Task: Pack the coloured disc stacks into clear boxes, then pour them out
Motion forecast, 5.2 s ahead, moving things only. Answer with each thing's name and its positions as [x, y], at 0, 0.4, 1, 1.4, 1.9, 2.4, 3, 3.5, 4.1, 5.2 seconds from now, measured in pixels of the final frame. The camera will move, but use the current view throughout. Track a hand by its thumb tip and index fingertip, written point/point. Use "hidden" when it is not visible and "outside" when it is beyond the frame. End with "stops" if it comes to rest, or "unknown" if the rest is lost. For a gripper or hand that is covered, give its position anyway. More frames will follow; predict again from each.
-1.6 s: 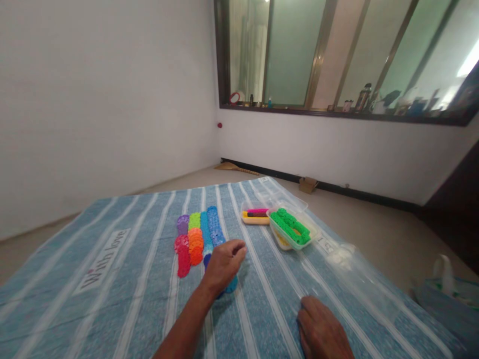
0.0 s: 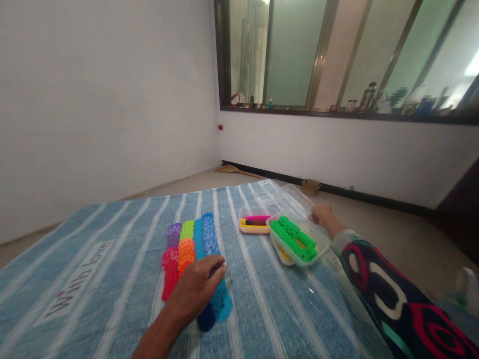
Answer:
clear plastic box: hidden [293, 196] outside outside outside outside outside outside outside outside
left hand: [227, 267]/[226, 275] [217, 266]/[218, 267] outside outside outside outside outside [92, 358]/[95, 349] [104, 307]/[104, 304] [207, 244]/[214, 240]

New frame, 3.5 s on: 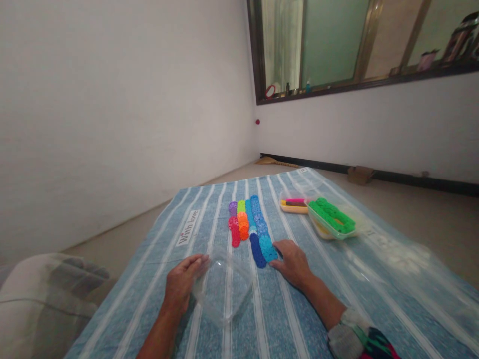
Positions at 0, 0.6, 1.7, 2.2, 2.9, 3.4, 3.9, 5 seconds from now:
left hand: [202, 260]/[202, 257] [205, 235]/[204, 235] [255, 213]/[259, 211] [254, 217]/[260, 218] [252, 218]/[258, 219] [253, 217]/[260, 217] [256, 217]/[260, 217] [258, 219]/[262, 219]

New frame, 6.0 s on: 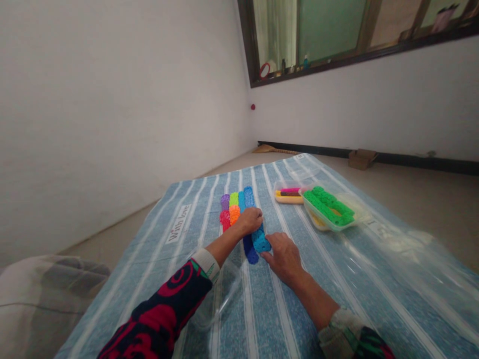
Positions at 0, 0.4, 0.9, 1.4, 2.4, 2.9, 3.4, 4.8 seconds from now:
blue and turquoise disc stack: [260, 240] [260, 242] [261, 244] [264, 246] hidden hidden hidden [199, 299]
left hand: [260, 219]/[262, 222] [263, 222]/[263, 225] [264, 225]/[266, 228] [264, 222]/[266, 225] [267, 221]/[270, 227] unknown
right hand: [263, 252]/[266, 246] [264, 252]/[266, 246] [265, 252]/[267, 246] [266, 251]/[268, 248] [269, 247]/[267, 227] unknown

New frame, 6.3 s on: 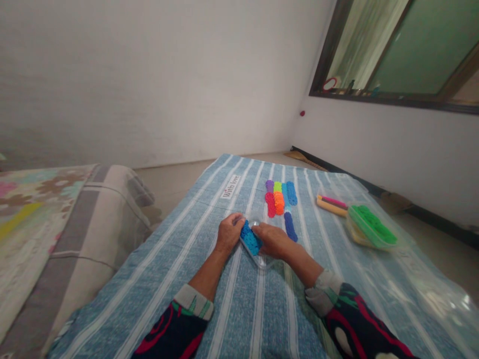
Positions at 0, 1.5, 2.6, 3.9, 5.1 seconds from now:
blue and turquoise disc stack: [250, 238] [248, 237] [248, 237] [247, 238] [257, 250]
right hand: [260, 251]/[252, 234] [258, 253]/[248, 231] [257, 254]/[248, 230] [253, 254]/[237, 224] [264, 266]/[246, 242]

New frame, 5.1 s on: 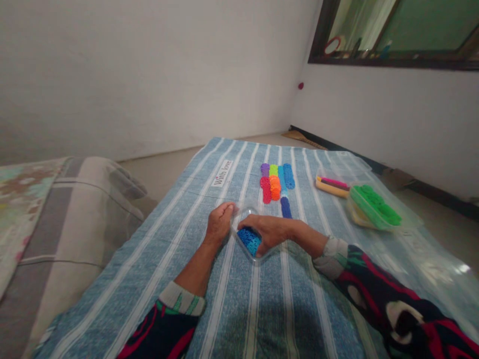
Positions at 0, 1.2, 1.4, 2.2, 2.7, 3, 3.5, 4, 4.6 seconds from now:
small blue disc stack: hidden [287, 182] [287, 182] [287, 182] [286, 181] [287, 180] [288, 181] [252, 206] [238, 230]
right hand: [258, 256]/[238, 233] [248, 211]/[244, 205] [281, 188]/[278, 182] [285, 187]/[286, 178] [286, 187]/[287, 178] [288, 186]/[288, 179] [289, 184]/[289, 181] [255, 208]/[256, 206] [241, 233]/[240, 228]

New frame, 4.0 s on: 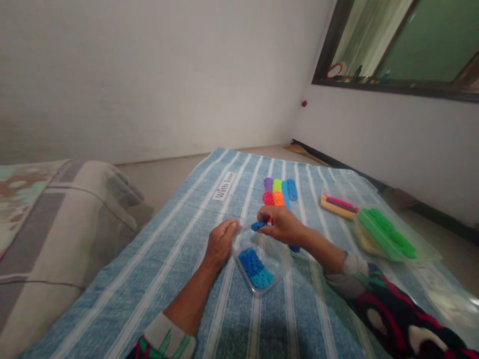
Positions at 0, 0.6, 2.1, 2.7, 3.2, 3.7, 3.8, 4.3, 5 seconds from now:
small blue disc stack: [258, 226] [241, 252] [241, 242] [241, 242] [241, 242] [241, 242] [241, 242] [241, 242] hidden
small blue disc stack: [293, 193] [293, 193] [293, 193] [290, 190] [290, 190] [292, 191] [292, 193] [276, 204] [240, 240]
right hand: [260, 228]/[262, 226] [244, 255]/[242, 249] [293, 196]/[290, 185] [289, 200]/[288, 186] [290, 199]/[289, 188] [292, 197]/[293, 191] [293, 197]/[294, 193] [277, 208]/[280, 203] [239, 251]/[237, 238]

